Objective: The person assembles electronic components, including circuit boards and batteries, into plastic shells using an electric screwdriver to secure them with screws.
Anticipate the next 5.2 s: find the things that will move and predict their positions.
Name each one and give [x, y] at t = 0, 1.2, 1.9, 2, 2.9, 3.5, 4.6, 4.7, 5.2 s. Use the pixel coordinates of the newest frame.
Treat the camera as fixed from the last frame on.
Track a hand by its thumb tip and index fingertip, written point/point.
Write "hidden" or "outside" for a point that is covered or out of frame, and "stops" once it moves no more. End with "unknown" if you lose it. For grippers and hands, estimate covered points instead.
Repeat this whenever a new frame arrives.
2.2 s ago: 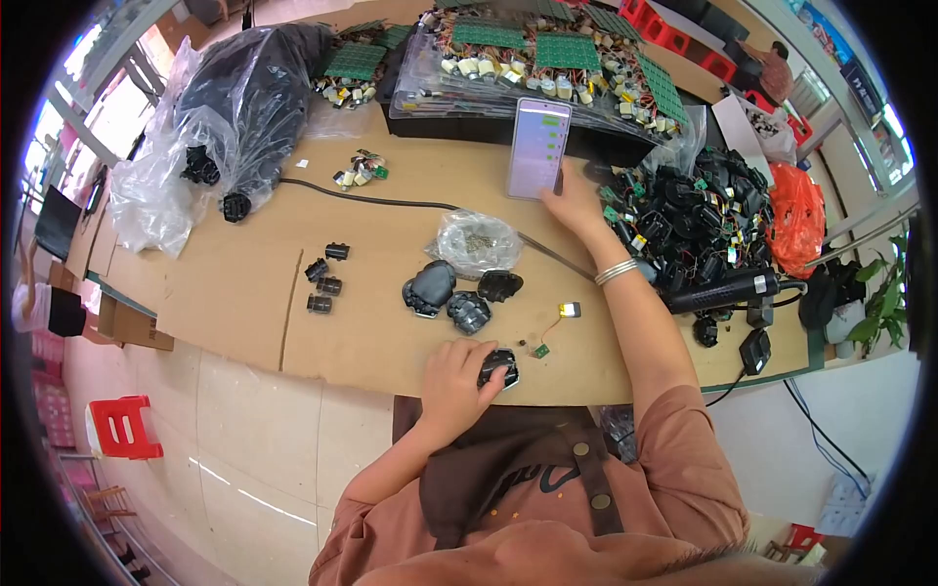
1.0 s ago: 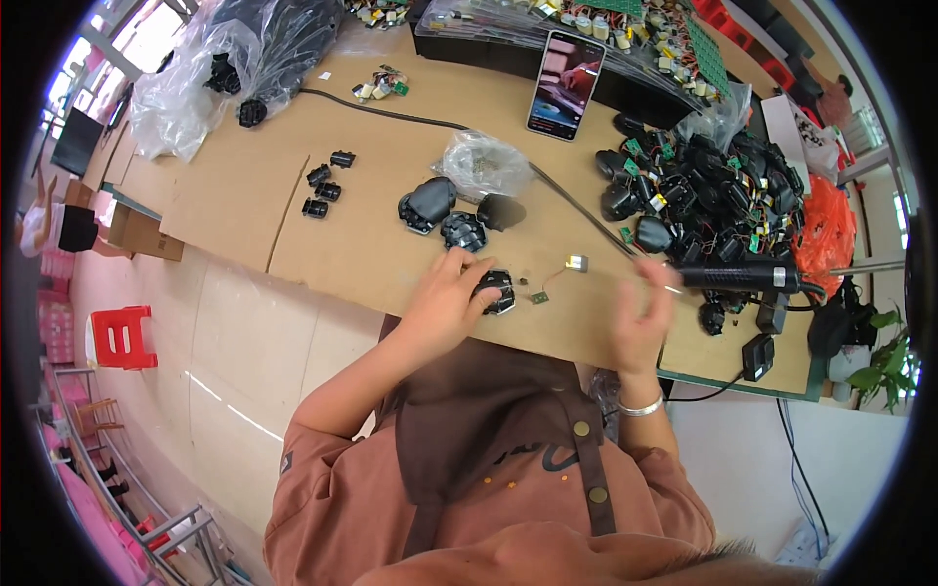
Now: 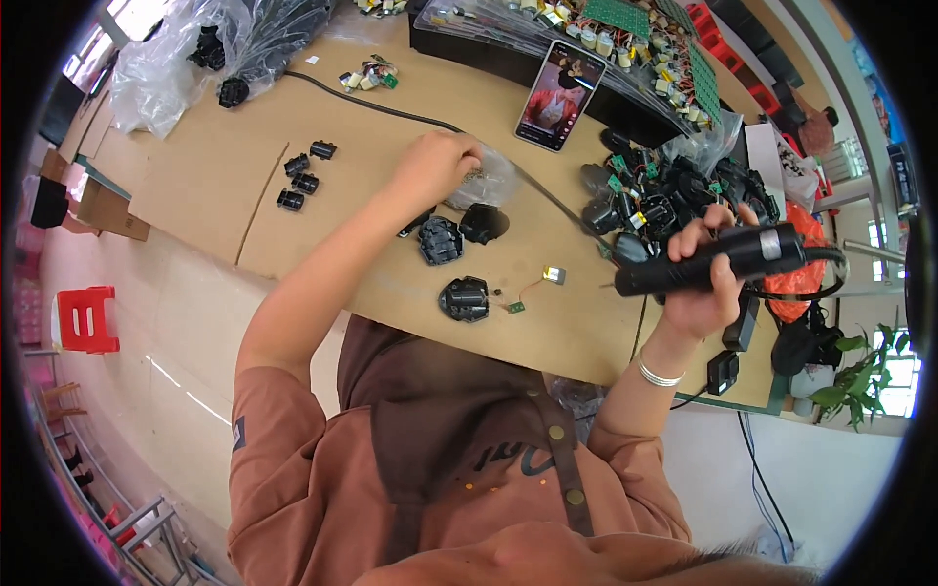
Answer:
black electric screwdriver: [712, 261] [636, 293] [557, 281] [546, 277] [517, 262] [507, 272] [645, 294] [642, 292] [652, 297]
left hand: [473, 162]/[473, 158] [505, 273]/[518, 280] [480, 334]/[473, 298] [483, 334]/[475, 300] [487, 330]/[480, 306] [484, 326]/[478, 306] [469, 183]/[469, 179] [468, 184]/[466, 181] [485, 161]/[484, 155]
right hand: [726, 265]/[742, 203] [715, 311]/[704, 227] [591, 300]/[616, 219] [578, 296]/[599, 218] [556, 292]/[577, 232] [539, 291]/[559, 252] [667, 290]/[676, 246] [662, 288]/[673, 243] [683, 295]/[689, 254]

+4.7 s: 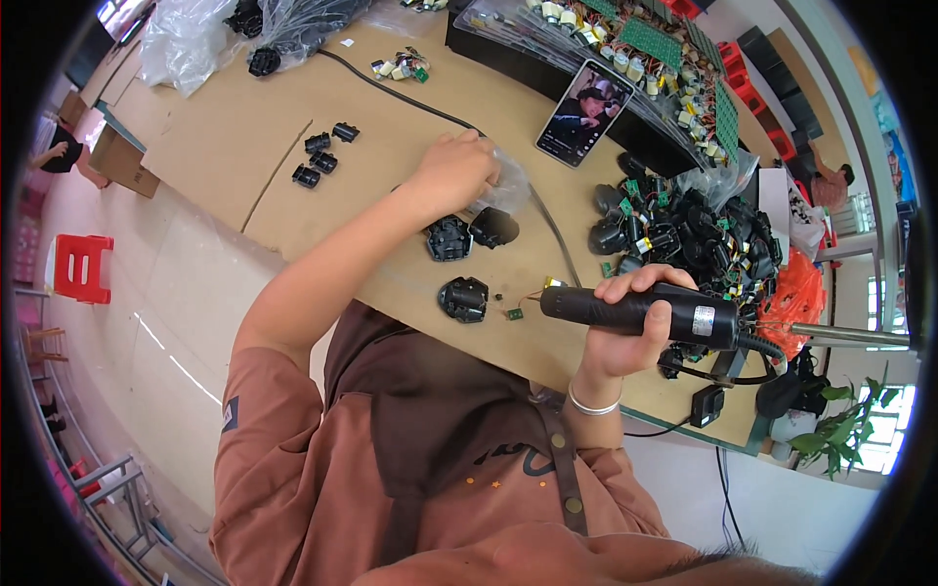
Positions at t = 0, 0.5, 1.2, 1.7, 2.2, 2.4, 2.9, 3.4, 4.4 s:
black electric screwdriver: [642, 312] [652, 319] [620, 335] [602, 333] [602, 331] [609, 329] [596, 316] [588, 324] [588, 328]
black plastic shell: [463, 299] [463, 299] [463, 299] [463, 299] [463, 299] [469, 299] [476, 299] stops
left hand: [482, 187]/[482, 184] [503, 166]/[504, 160] [495, 282]/[502, 283] [486, 274]/[494, 288] [480, 281]/[486, 283] [471, 302]/[467, 274] [481, 323]/[478, 287] stops
right hand: [662, 311]/[677, 269] [682, 320]/[691, 282] [673, 357]/[679, 291] [655, 354]/[664, 284] [651, 347]/[657, 280] [653, 331]/[666, 271] [643, 343]/[667, 245] [628, 351]/[665, 258] [601, 315]/[631, 270]

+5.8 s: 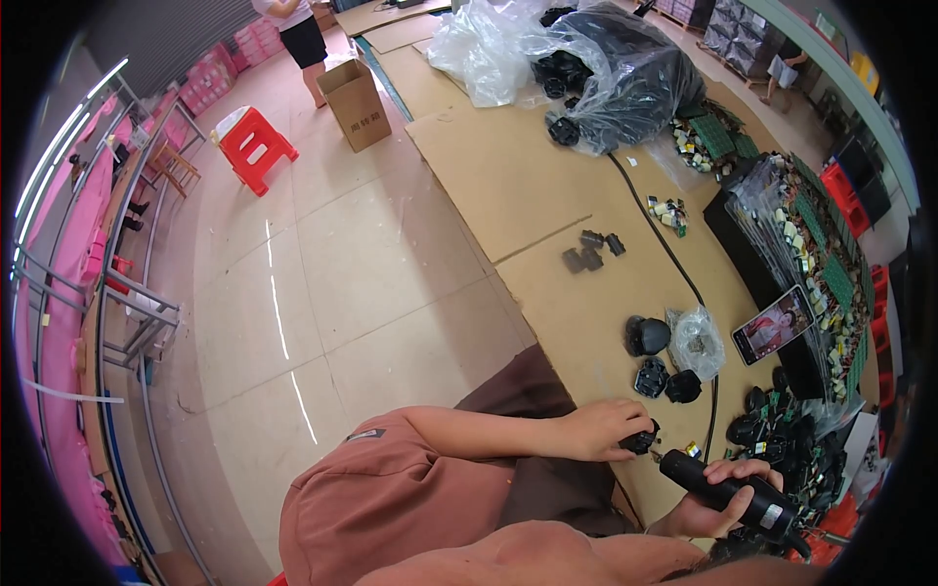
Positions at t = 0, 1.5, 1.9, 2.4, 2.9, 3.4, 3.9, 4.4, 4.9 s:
black electric screwdriver: [728, 492] [718, 475] [718, 476] [718, 483] [726, 494] [722, 497] [719, 497] [711, 480] [710, 472]
right hand: [747, 486]/[770, 462] [732, 487]/[763, 455] [730, 491]/[764, 460] [736, 500]/[769, 469] [752, 522]/[779, 475] [745, 517]/[777, 482] [743, 518]/[776, 481] [725, 496]/[762, 458] [726, 485]/[763, 454]

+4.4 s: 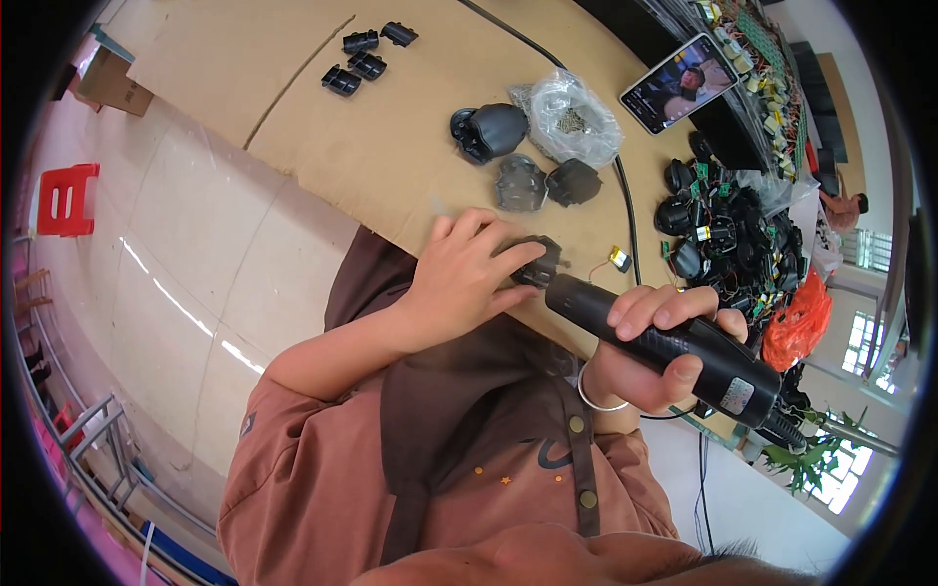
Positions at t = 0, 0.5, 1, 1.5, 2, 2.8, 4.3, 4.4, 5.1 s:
black electric screwdriver: [665, 346] [660, 332] [657, 330] [651, 324] [642, 319] [736, 323] [725, 334] [723, 336] [744, 389]
black plastic shell: [533, 261] [534, 260] [535, 260] [535, 260] [535, 259] [525, 250] [549, 278] [549, 279] [559, 277]
left hand: [519, 294]/[537, 250] [520, 294]/[536, 252] [520, 294]/[538, 253] [521, 291]/[536, 252] [517, 293]/[536, 253] [533, 269]/[523, 223] [548, 295]/[555, 255] [548, 296]/[552, 255] [564, 287]/[576, 247]
right hand: [695, 375]/[737, 302] [694, 366]/[736, 291] [691, 363]/[735, 287] [661, 365]/[692, 283] [648, 329]/[668, 275] [746, 349]/[780, 291] [719, 331]/[733, 314] [719, 333]/[734, 316] [755, 429]/[773, 359]

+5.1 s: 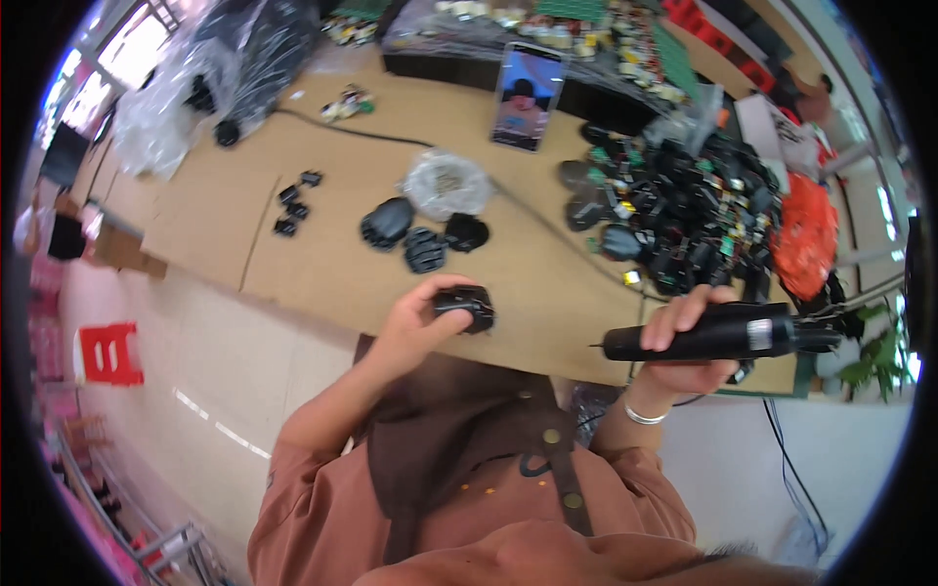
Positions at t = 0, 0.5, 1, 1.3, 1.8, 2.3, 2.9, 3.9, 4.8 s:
black electric screwdriver: [701, 335] [694, 337] [689, 329] [660, 363] [639, 357] [637, 357] [635, 357] [643, 345] [636, 362]
black plastic shell: [463, 309] [553, 190] [484, 273] [487, 297] [492, 313] [494, 314] [499, 313] [503, 310] [506, 318]
left hand: [468, 315]/[472, 281] [554, 175]/[558, 170] [506, 287]/[491, 251] [505, 308]/[486, 273] [509, 325]/[492, 289] [508, 328]/[493, 292] [518, 321]/[493, 290] [519, 321]/[496, 284] [520, 330]/[499, 297]
right hand: [739, 372]/[723, 287] [713, 360]/[700, 282] [747, 356]/[715, 264] [720, 407]/[733, 312] [706, 392]/[710, 303] unknown

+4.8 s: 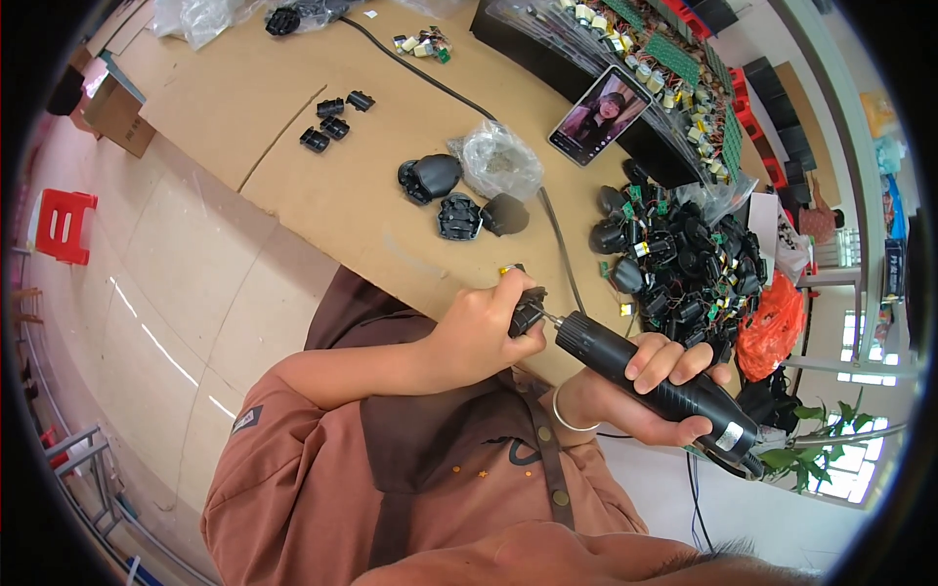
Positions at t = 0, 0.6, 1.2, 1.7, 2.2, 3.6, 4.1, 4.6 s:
black electric screwdriver: [658, 382] [649, 381] [652, 386] [653, 381] [657, 350] [698, 335] stops
black plastic shell: [526, 311] [522, 314] [626, 208] hidden hidden hidden hidden hidden
black plastic shell: [435, 174] [435, 174] [435, 174] [435, 174] [435, 174] [435, 174] [435, 174] [470, 257]
black plastic shell: [413, 185] [413, 185] [413, 185] [413, 185] [413, 185] [399, 217] [375, 197] [375, 197]
small circuit board with wired battery: hidden hidden hidden hidden hidden [411, 47] [459, 20] [632, 78]
left hand: [533, 326]/[528, 288] [532, 332]/[525, 292] [632, 223]/[649, 186] [728, 274]/[725, 245] [382, 94]/[381, 89] [411, 233]/[416, 206] [427, 245]/[428, 212] [468, 302]/[480, 249]
right hand: [713, 435]/[720, 370] [702, 435]/[709, 369] [675, 418]/[701, 365] [678, 407]/[698, 353] [684, 366]/[698, 319] [422, 49]/[414, 38] outside [640, 87]/[644, 70]

